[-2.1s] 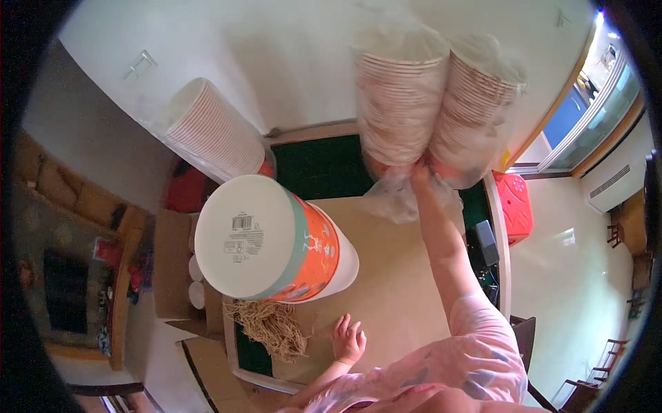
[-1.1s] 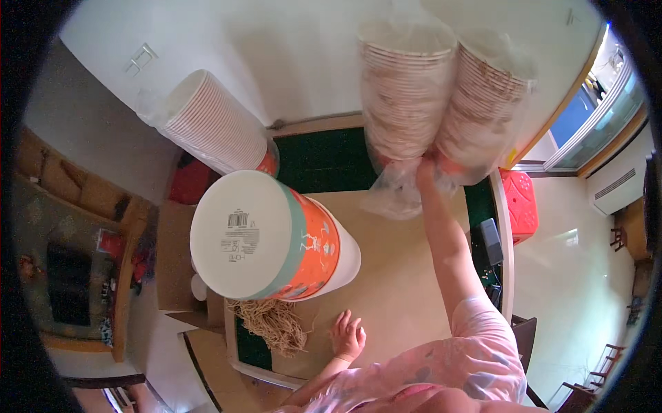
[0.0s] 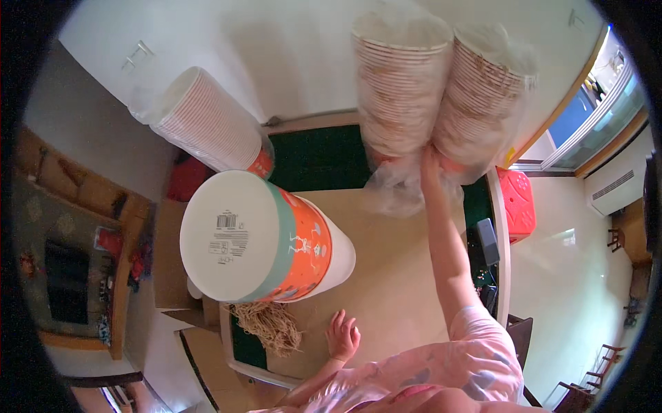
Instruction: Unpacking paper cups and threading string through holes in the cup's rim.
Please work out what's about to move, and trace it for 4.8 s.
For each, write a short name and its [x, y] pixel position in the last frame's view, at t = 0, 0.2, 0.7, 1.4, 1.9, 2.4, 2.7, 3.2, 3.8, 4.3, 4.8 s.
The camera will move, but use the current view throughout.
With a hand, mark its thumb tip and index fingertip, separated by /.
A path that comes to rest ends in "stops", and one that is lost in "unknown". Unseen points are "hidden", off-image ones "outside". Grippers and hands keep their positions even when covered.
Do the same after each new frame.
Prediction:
orange paper cup: [253, 237] [253, 237] [253, 237] [241, 244] hidden hidden hidden hidden [356, 362] [340, 374] [341, 374]
orange paper cup: hidden hidden hidden hidden hidden hidden hidden hidden [418, 348] [393, 360] [413, 355]
orange paper cup: hidden hidden hidden hidden hidden [341, 402] [347, 394] [350, 385] [446, 392] [418, 377] [407, 304]
left hand: [356, 330]/[353, 319] [355, 330]/[351, 319] [366, 320]/[362, 310] [226, 274]/[215, 234] outside/[121, 382] [315, 373]/[316, 358] [309, 373]/[315, 360] [332, 378]/[309, 354] [333, 362]/[314, 339] [318, 365]/[313, 346] [302, 321]/[303, 321]
right hand: [424, 151]/[430, 140] [411, 208]/[420, 193] [422, 213]/[428, 199] [332, 252]/[327, 196] unknown

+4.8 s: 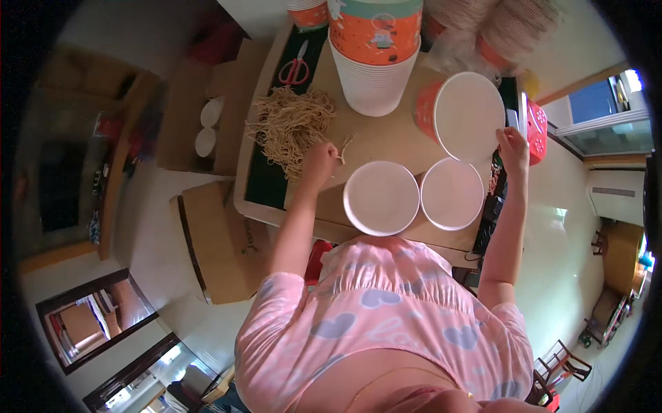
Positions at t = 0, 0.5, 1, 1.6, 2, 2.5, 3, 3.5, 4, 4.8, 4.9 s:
orange paper cup: [382, 198] [382, 198] [382, 198] [382, 198] [382, 198] [367, 191] [354, 193] [351, 193] [341, 193] [337, 186] [337, 186]
orange paper cup: [464, 117] [432, 124] stops
piece of tan string: [343, 151] [319, 134] [170, 167] [377, 205] [406, 225] [495, 242] [412, 209] [428, 210] [413, 207] stops
left hand: [334, 153]/[334, 155] [316, 129]/[314, 128] [115, 107]/[127, 97] [384, 207]/[388, 200] [401, 222]/[404, 221] [390, 223]/[390, 217] [389, 208]/[389, 213] [391, 210]/[389, 218] [381, 202]/[378, 187] [365, 207]/[367, 193] [365, 206]/[367, 193]
right hand: [497, 130]/[497, 135] [488, 142]/[487, 140] [475, 180]/[470, 173] [400, 214]/[403, 198] [412, 234]/[415, 231] [516, 257]/[518, 249] [415, 213]/[415, 211] [400, 218]/[401, 216] [401, 206]/[403, 205] [376, 201]/[378, 195] [376, 201]/[378, 195]

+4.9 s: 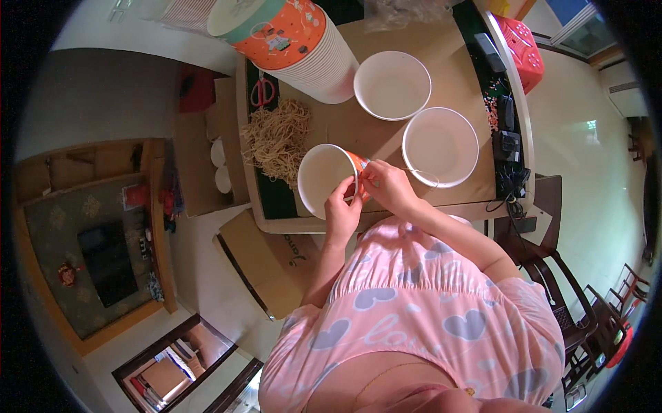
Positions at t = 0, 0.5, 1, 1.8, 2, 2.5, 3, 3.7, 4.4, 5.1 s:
orange paper cup: [330, 181] [337, 184] [351, 180] [351, 183] [352, 175] [352, 175] [350, 176] [344, 174] [347, 154] [343, 165]
piece of tan string: [409, 171] [408, 170] [402, 170] [377, 172] [379, 174] [390, 154] [383, 167] [371, 168] [373, 164] [373, 158]
left hand: [358, 190]/[357, 178] [367, 179]/[367, 179] [373, 170]/[379, 171] [372, 173]/[371, 172] [377, 173]/[375, 169] [389, 172]/[388, 172] [388, 172]/[387, 172] [369, 178]/[378, 165] [377, 173]/[379, 164] [366, 157]/[371, 159]
right hand: [367, 182]/[367, 176] [377, 177]/[377, 172] [367, 226]/[359, 209] [377, 172]/[378, 168] [386, 176]/[384, 172] [391, 151]/[389, 150] [387, 165]/[385, 163] [376, 160]/[376, 156] stops

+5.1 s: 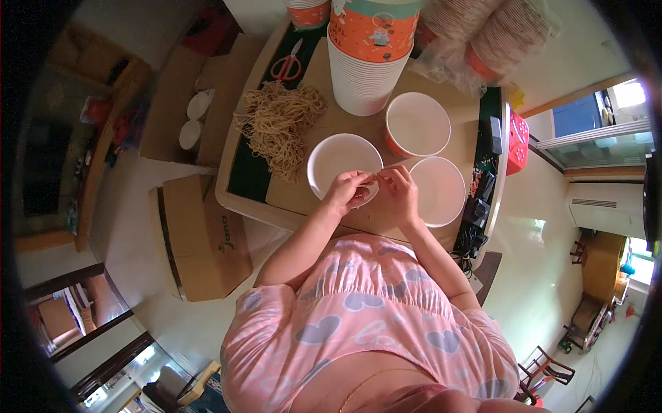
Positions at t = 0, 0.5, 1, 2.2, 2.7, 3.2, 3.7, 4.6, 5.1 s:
piece of tan string: [374, 177] [374, 177] [374, 175] [360, 181] [362, 182] [359, 181] [359, 180] [373, 187] [379, 191]
left hand: [367, 173]/[370, 177] [368, 172]/[371, 177] [367, 175]/[371, 176] [353, 181]/[355, 181] [355, 181]/[355, 182] [355, 181]/[355, 183] [350, 178]/[348, 178] [365, 188]/[366, 194] [380, 204]/[383, 208]
right hand: [381, 179]/[383, 176] [380, 181]/[382, 176] [381, 181]/[378, 174] [368, 185]/[369, 179] [368, 185]/[369, 178] [366, 185]/[367, 180] [369, 185]/[369, 181] [383, 186]/[383, 184] [378, 190]/[379, 178]

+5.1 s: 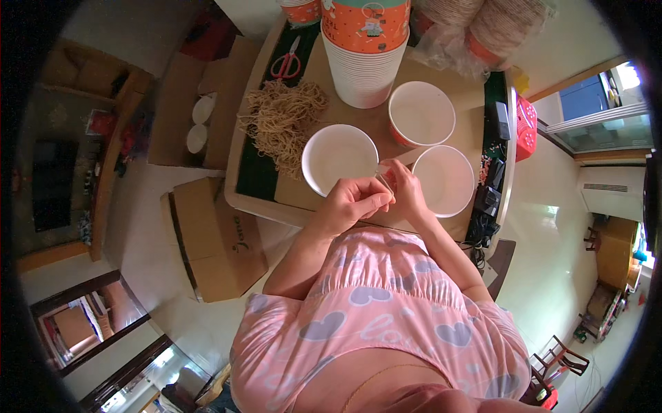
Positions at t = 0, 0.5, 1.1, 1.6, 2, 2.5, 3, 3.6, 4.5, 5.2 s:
orange paper cup: [340, 161] [364, 173] [355, 157] [355, 157] [353, 149] [355, 161] [348, 156] [349, 156] [346, 152] [367, 165]
piece of tan string: [385, 184] [350, 150] [335, 200] [340, 178] [383, 191] [348, 164] [355, 173] [356, 169] [361, 169] [371, 198]
left hand: [385, 197]/[388, 200] [327, 164]/[335, 168] [314, 164]/[320, 163] [330, 207]/[330, 202] [352, 178]/[358, 169] [351, 162]/[349, 159] [357, 173]/[357, 168] [360, 170]/[359, 165] [364, 169]/[362, 164] [372, 196]/[364, 209]
right hand: [385, 182]/[385, 170] [373, 137]/[374, 135] [345, 221]/[343, 224] [392, 195]/[389, 189] [389, 212]/[392, 201] [372, 201]/[370, 199] [369, 175]/[370, 173] [371, 185]/[371, 182] [375, 180]/[375, 177] [379, 209]/[384, 205]

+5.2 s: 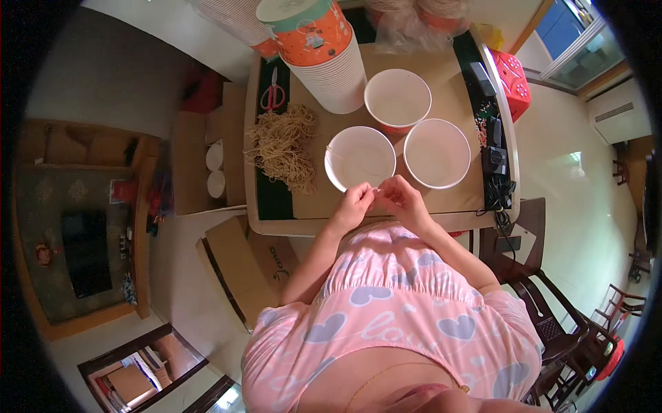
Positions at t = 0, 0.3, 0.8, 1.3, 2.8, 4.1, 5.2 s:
orange paper cup: [360, 160] [361, 160] [361, 160] [361, 160] [361, 160] [348, 155] [346, 167]
piece of tan string: [372, 189] [377, 195] [381, 191] [380, 190] [381, 190] [367, 171] [367, 178]
left hand: [374, 187]/[370, 201] [363, 182]/[366, 199] [378, 200]/[376, 215] [378, 208]/[378, 215] [381, 213]/[378, 207] [364, 178]/[370, 159] [363, 186]/[370, 168]
right hand: [382, 197]/[386, 191] [386, 208]/[386, 207] [386, 214]/[387, 210] [387, 213]/[387, 209] [389, 209]/[388, 208] [379, 167]/[382, 163] [379, 172]/[382, 171]

